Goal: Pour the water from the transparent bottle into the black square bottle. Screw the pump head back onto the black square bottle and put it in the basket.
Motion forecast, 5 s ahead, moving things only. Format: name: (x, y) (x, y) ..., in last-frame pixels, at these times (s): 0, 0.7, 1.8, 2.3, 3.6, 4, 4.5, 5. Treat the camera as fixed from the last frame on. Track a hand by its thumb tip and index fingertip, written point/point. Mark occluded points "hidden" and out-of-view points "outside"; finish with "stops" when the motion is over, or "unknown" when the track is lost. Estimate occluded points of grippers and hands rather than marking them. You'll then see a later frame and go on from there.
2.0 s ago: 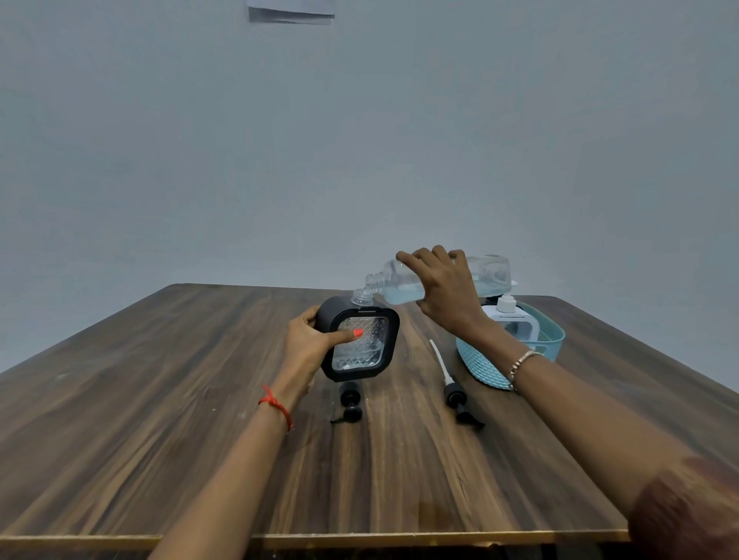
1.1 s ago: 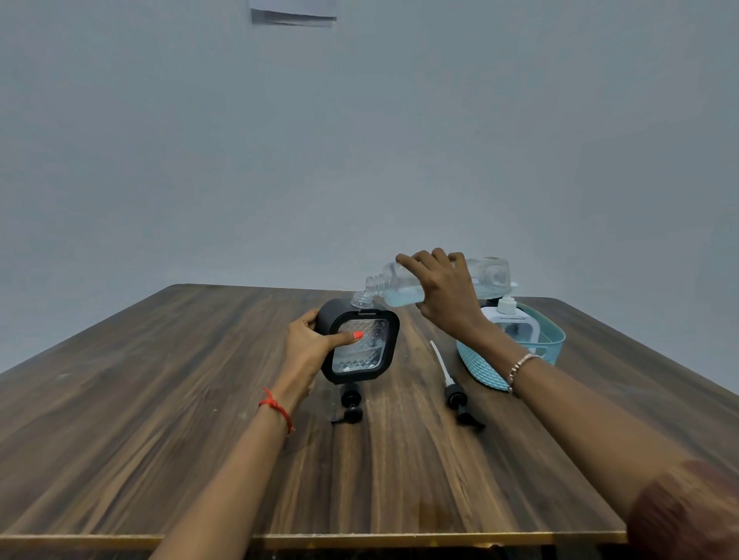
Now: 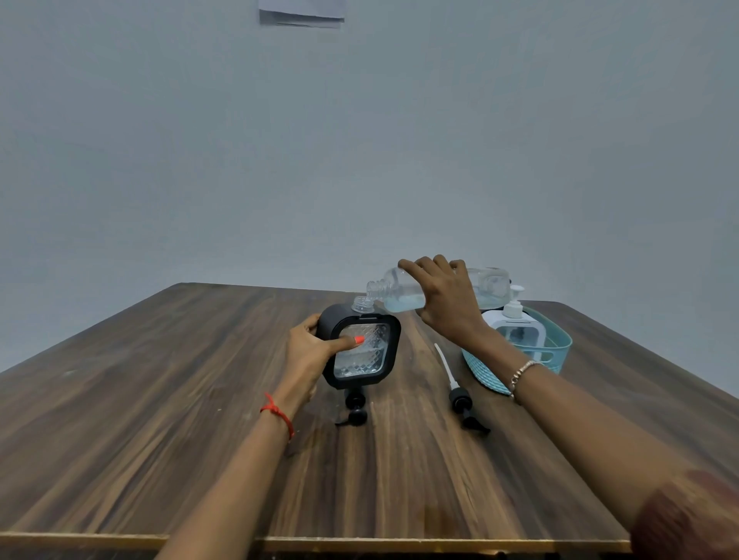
transparent bottle: (442, 289) (435, 288) (406, 326) (422, 340) stops
black square bottle: (360, 346) (356, 348) (340, 340) (333, 340) (358, 339) (365, 337) (368, 340) (367, 343)
black pump head with short tube: (356, 405) (356, 405) (356, 405) (356, 405) (389, 221) (371, 276) (371, 281) (369, 284)
left hand: (363, 342)/(344, 319) (360, 343)/(340, 319) (339, 338)/(328, 313) (331, 337)/(318, 313) (354, 337)/(346, 308) (363, 333)/(353, 304) (366, 337)/(355, 308) (366, 340)/(355, 310)
right hand: (430, 303)/(404, 262) (427, 302)/(400, 263) (392, 322)/(405, 287) (410, 293)/(432, 264) (383, 236)/(380, 229) (365, 276)/(363, 274) (364, 287)/(381, 289) (373, 280)/(383, 292)

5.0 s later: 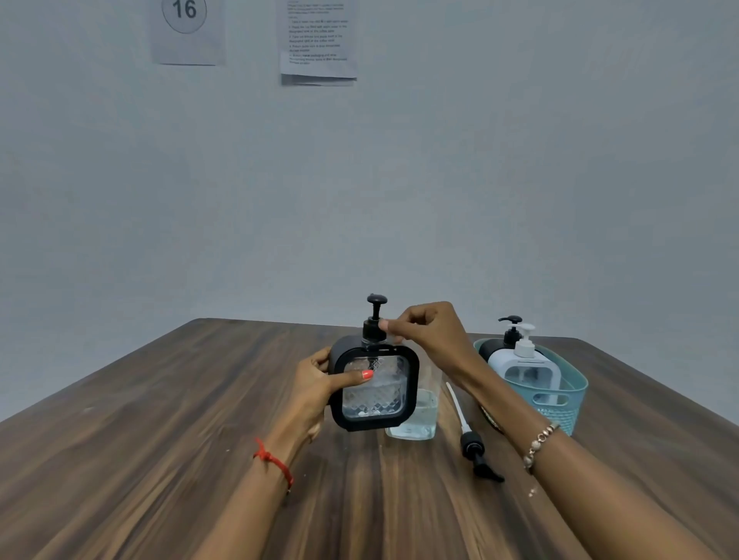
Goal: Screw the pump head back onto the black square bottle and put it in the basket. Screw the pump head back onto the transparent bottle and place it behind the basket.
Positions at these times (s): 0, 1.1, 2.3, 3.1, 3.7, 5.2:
black square bottle: (374, 384) (390, 388) (501, 363) (546, 363) (542, 377) (544, 379)
black pump head with short tube: (374, 327) (393, 324) (505, 302) (548, 322) (543, 351) (539, 357)
black pump head with long tube: (472, 445) (472, 445) (472, 445) (472, 445) (472, 445) (475, 373)
left hand: (372, 381)/(362, 351) (388, 383)/(377, 357) (501, 354)/(485, 329) (548, 354)/(538, 337) (539, 383)/(529, 370) (409, 362)/(371, 336)
right hand: (379, 322)/(388, 334) (364, 333)/(387, 334) (531, 347)/(522, 312) (567, 357)/(561, 330) (562, 383)/(552, 358) (481, 385)/(461, 368)

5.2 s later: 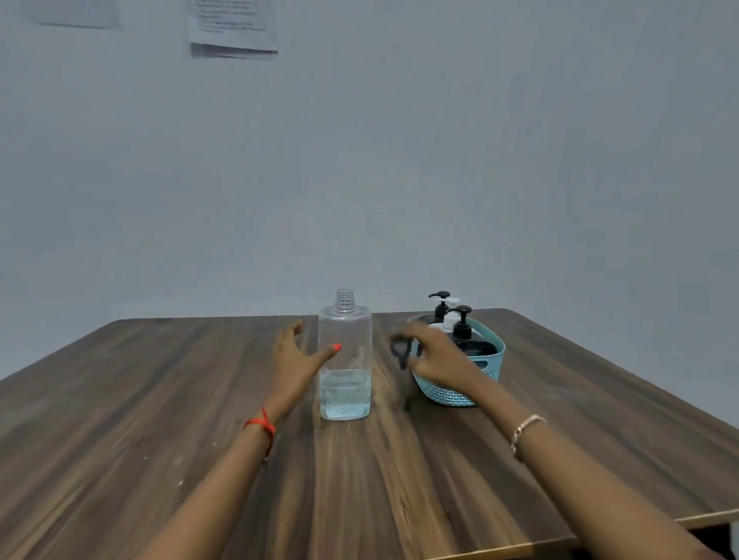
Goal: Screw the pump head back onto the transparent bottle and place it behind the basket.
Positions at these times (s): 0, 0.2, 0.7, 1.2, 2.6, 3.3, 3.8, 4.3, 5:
black pump head with long tube: (402, 349) (433, 231) (403, 168) (394, 158) (343, 292) stops
left hand: (338, 344)/(300, 322) (360, 344)/(334, 318) (358, 345)/(332, 319) (355, 344)/(327, 318) (362, 337)/(334, 310) stops
right hand: (408, 360)/(388, 345) (414, 242)/(417, 228) (386, 177)/(390, 166) (375, 167)/(379, 158) (366, 284)/(358, 277) (331, 301)/(341, 289) (328, 299)/(345, 292) (322, 298)/(347, 291) (333, 301)/(335, 289)

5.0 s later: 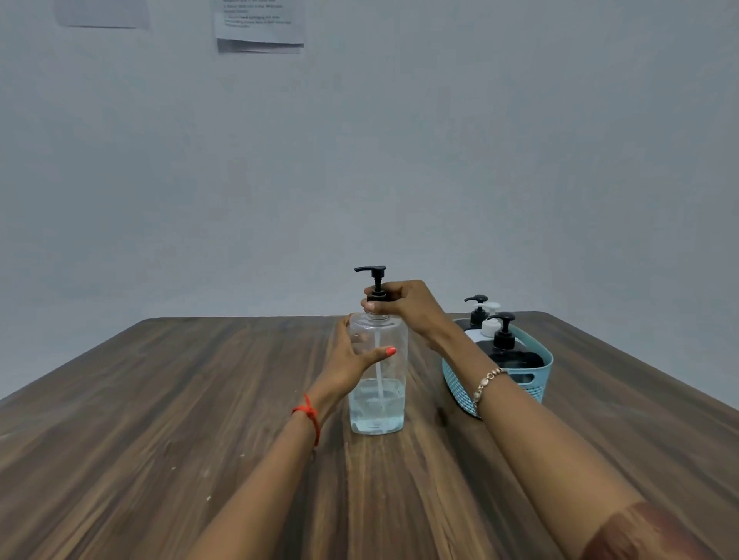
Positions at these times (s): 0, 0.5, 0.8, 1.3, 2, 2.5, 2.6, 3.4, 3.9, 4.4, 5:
transparent bottle: (378, 373) (376, 374) (378, 374) (379, 372) (403, 287) (488, 222) (491, 234) (482, 276) (477, 297) stops
black square bottle: (510, 359) (510, 359) (510, 359) (510, 359) (510, 359) (510, 359) (510, 359) (510, 359) (510, 359) (478, 367) (353, 371)
black pump head with short tube: (505, 336) (505, 336) (505, 336) (505, 336) (505, 336) (505, 336) (505, 336) (505, 336) (505, 336) (475, 342) (351, 348)
black pump head with long tube: (379, 298) (378, 298) (378, 300) (379, 300) (403, 205) (496, 155) (497, 175) (487, 230) (481, 260) stops
light blue basket with dispensers: (501, 379) (501, 379) (501, 379) (501, 379) (501, 379) (501, 379) (501, 379) (501, 379) (496, 386) (474, 393) (352, 401)
left hand: (395, 346)/(364, 314) (391, 349)/(365, 315) (398, 344)/(360, 310) (364, 381)/(358, 360) (391, 305)/(390, 309) (461, 241)/(467, 239) (461, 256)/(475, 255) unknown
right hand: (366, 306)/(367, 293) (361, 298)/(365, 298) (365, 308)/(369, 295) (388, 393)/(396, 360) (422, 317)/(416, 291) (503, 248)/(507, 224) (504, 259)/(507, 235) unknown

